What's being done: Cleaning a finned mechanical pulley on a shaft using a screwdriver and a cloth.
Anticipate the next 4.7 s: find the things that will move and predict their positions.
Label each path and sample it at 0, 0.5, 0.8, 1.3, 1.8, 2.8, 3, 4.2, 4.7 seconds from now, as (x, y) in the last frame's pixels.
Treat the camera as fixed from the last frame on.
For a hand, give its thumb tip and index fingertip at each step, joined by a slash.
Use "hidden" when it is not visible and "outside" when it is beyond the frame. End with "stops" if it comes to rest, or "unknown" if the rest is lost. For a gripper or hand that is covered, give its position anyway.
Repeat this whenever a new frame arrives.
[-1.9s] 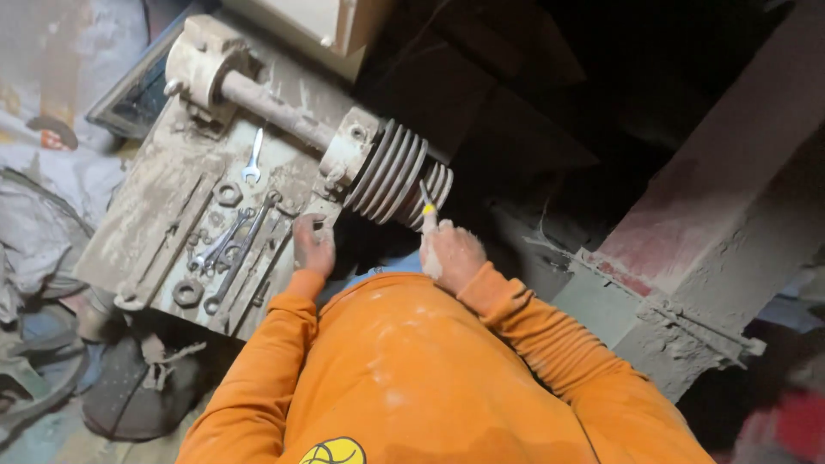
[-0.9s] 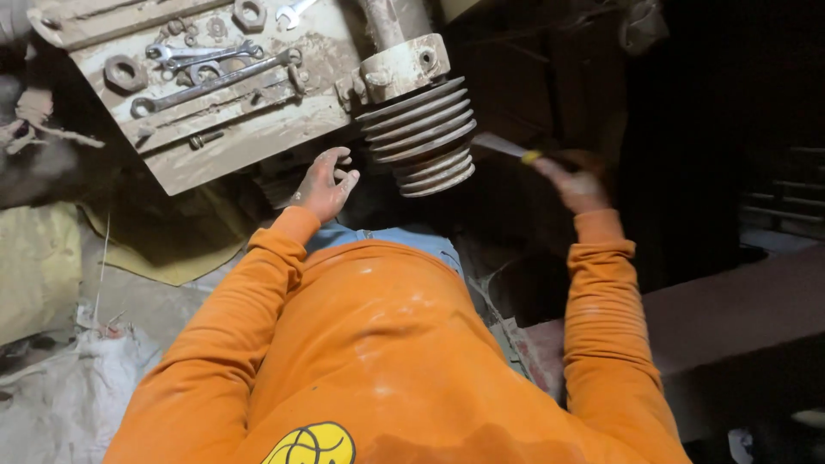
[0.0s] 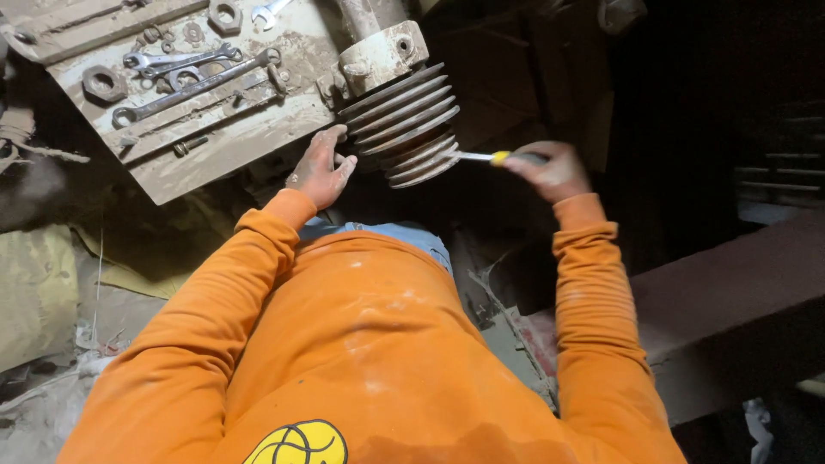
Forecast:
yellow and grey screwdriver: (500, 159) (503, 160) (474, 169) (457, 166) (462, 159) (466, 132) (450, 139) (430, 172) (417, 185)
finned metal pulley on a shaft: (405, 124) (404, 119) (401, 114) (409, 111) (404, 104) (416, 76) (418, 77) (414, 111) (409, 110)
left hand: (353, 159)/(346, 129) (365, 122)/(337, 116) (363, 114)/(333, 113) (363, 100)/(335, 98) (389, 89)/(346, 109) (389, 115)/(359, 116) (397, 109)/(366, 112) (386, 109)/(358, 93) (378, 126)/(347, 105)
right hand: (513, 158)/(530, 162) (507, 173)/(515, 167) (486, 173)/(499, 163) (461, 170)/(481, 158) (466, 162)/(486, 151) (463, 138)/(492, 125) (448, 146)/(474, 147) (428, 177)/(456, 172) (419, 191)/(439, 192)

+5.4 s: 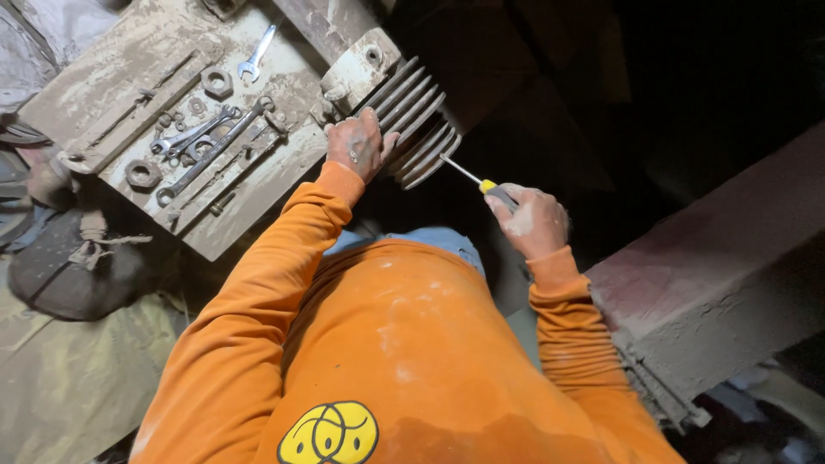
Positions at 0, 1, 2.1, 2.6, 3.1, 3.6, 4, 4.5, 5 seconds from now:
yellow and grey screwdriver: (487, 187) (461, 176) (584, 104) (535, 100) (455, 133) (421, 110) (433, 109) (416, 134) (419, 129)
finned metal pulley on a shaft: (409, 121) (412, 119) (396, 131) stops
left hand: (394, 130)/(366, 125) (399, 134)/(376, 118) (326, 194)/(307, 184) (334, 203)/(321, 198) (336, 211)/(331, 211) (326, 222)/(321, 224) (314, 229)/(309, 231) stops
right hand: (490, 197)/(500, 190) (459, 187)/(475, 176) (529, 137)/(554, 127) (529, 102)/(554, 95) (451, 139)/(477, 124) (418, 114)/(437, 84) (432, 117)/(445, 85) (417, 142)/(436, 117) (414, 130)/(438, 116)

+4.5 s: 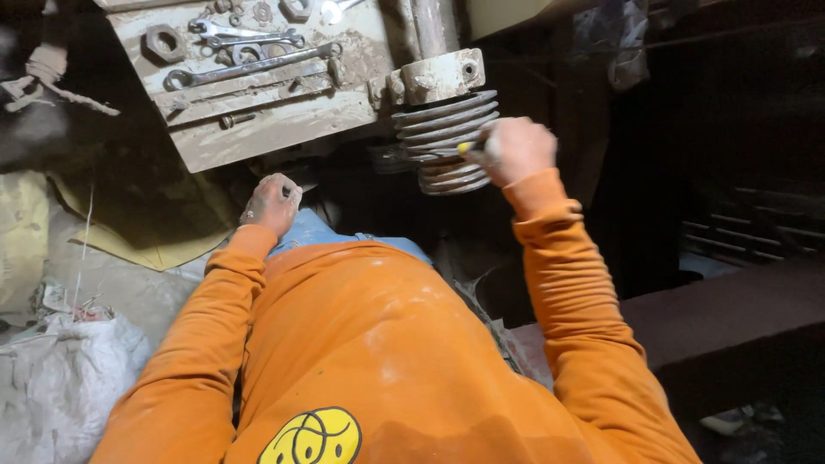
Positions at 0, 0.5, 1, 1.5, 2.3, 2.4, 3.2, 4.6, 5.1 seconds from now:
yellow and grey screwdriver: (464, 148) (470, 145) (421, 146) (533, 157) (501, 148) (481, 147) (507, 138) (530, 108) (523, 129)
finned metal pulley on a shaft: (447, 139) (447, 139) (447, 139) (444, 126) (446, 130) (448, 127) (448, 121) (459, 121) (457, 123)
left hand: (298, 190)/(291, 191) (297, 191)/(290, 191) (351, 177)/(336, 147) (411, 168)/(483, 110) (427, 131)/(482, 116) (429, 130)/(484, 114) (412, 135)/(479, 110) (399, 161)/(474, 107) (398, 158)/(475, 109)
right hand: (463, 154)/(487, 142) (467, 143)/(492, 142) (436, 143)/(447, 141) (538, 162)/(544, 155) (508, 154)/(508, 146) (493, 152)/(500, 137) (510, 144)/(524, 127) (538, 106)/(552, 105) (529, 125)/(535, 117)

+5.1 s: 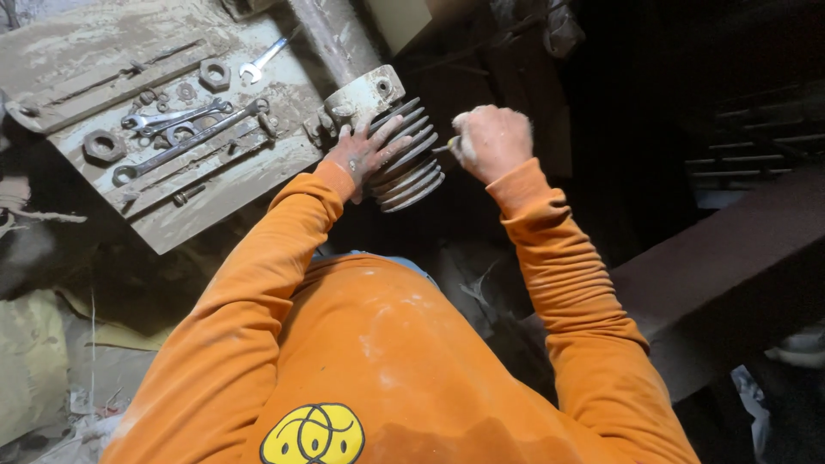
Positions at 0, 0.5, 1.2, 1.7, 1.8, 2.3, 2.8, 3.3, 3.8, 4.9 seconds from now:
yellow and grey screwdriver: (454, 146) (434, 156) (474, 138) (454, 143) (441, 149) (433, 160) (436, 151) (458, 135) (424, 162) (473, 164)
left hand: (352, 200)/(411, 135) (350, 197)/(409, 134) (353, 197)/(413, 133) (355, 191)/(413, 133) (362, 179)/(414, 134) (374, 158)/(414, 129) (352, 160)/(406, 132) (359, 151)/(412, 132) (383, 143)/(428, 121) (357, 165)/(411, 137)
right hand: (458, 141)/(462, 131) (436, 161)/(450, 143) (484, 136)/(491, 128) (463, 146)/(470, 129) (447, 151)/(460, 133) (440, 166)/(449, 149) (441, 155)/(452, 140) (462, 135)/(471, 123) (429, 167)/(439, 152) (482, 164)/(492, 162)

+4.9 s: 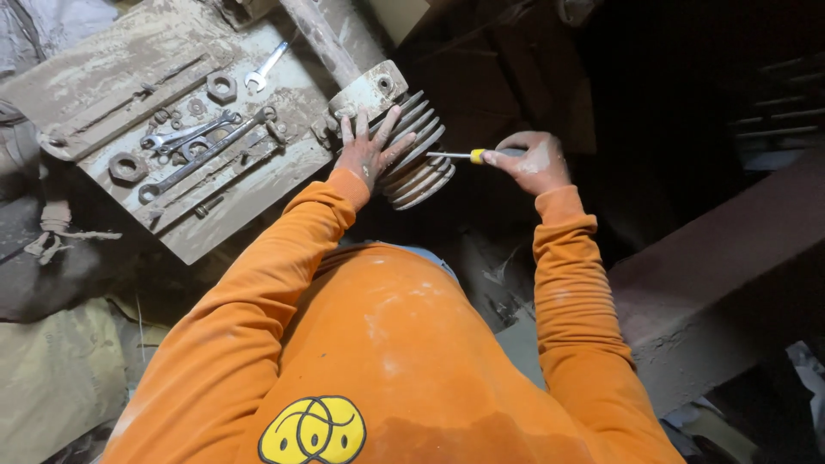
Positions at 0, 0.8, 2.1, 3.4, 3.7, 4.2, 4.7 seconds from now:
yellow and grey screwdriver: (478, 156) (466, 140) (424, 166) (471, 151) (478, 142) (478, 149) (475, 162)
left hand: (362, 163)/(414, 131) (363, 157)/(414, 126) (371, 160)/(417, 132) (377, 160)/(424, 125) (386, 158)/(427, 126) (390, 159)/(431, 128) (407, 157)/(440, 117)
right hand: (487, 156)/(498, 152) (473, 132)/(483, 128) (423, 171)/(441, 150) (476, 150)/(485, 140) (485, 141)/(493, 128) (478, 150)/(485, 140) (480, 160)/(491, 152)

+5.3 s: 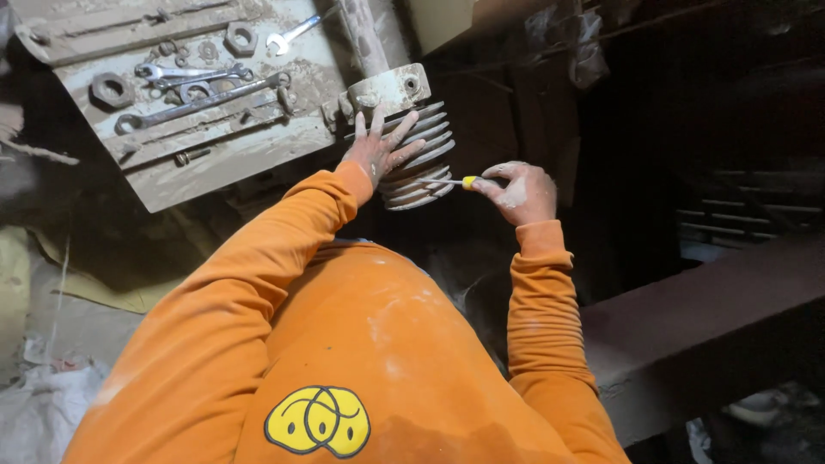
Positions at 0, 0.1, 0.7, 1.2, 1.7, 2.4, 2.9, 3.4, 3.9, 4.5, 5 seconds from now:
yellow and grey screwdriver: (469, 183) (463, 185) (436, 189) (433, 189) (470, 175) (502, 202) (506, 190) (496, 154) (479, 152) (459, 177) (524, 171)
finned metal pulley on a shaft: (405, 153) (408, 154) (411, 154) (410, 154) (410, 150) (410, 157) (420, 152) (432, 153) (436, 157) stops
left hand: (376, 157)/(424, 137) (378, 158)/(425, 138) (384, 161)/(430, 137) (384, 163)/(428, 138) (375, 162)/(427, 135) (387, 161)/(425, 140) (425, 139)/(456, 118) (369, 212)/(418, 147) (387, 212)/(399, 159) (358, 227)/(358, 186) (324, 226)/(318, 195)
right hand: (474, 181)/(489, 173) (468, 184)/(481, 176) (438, 191)/(453, 183) (435, 193)/(447, 184) (473, 176)/(492, 165) (512, 204)/(525, 208) (541, 198)/(549, 196) (532, 145)/(534, 147) (511, 135)/(505, 152) (483, 164)/(494, 160) (563, 166)/(575, 164)

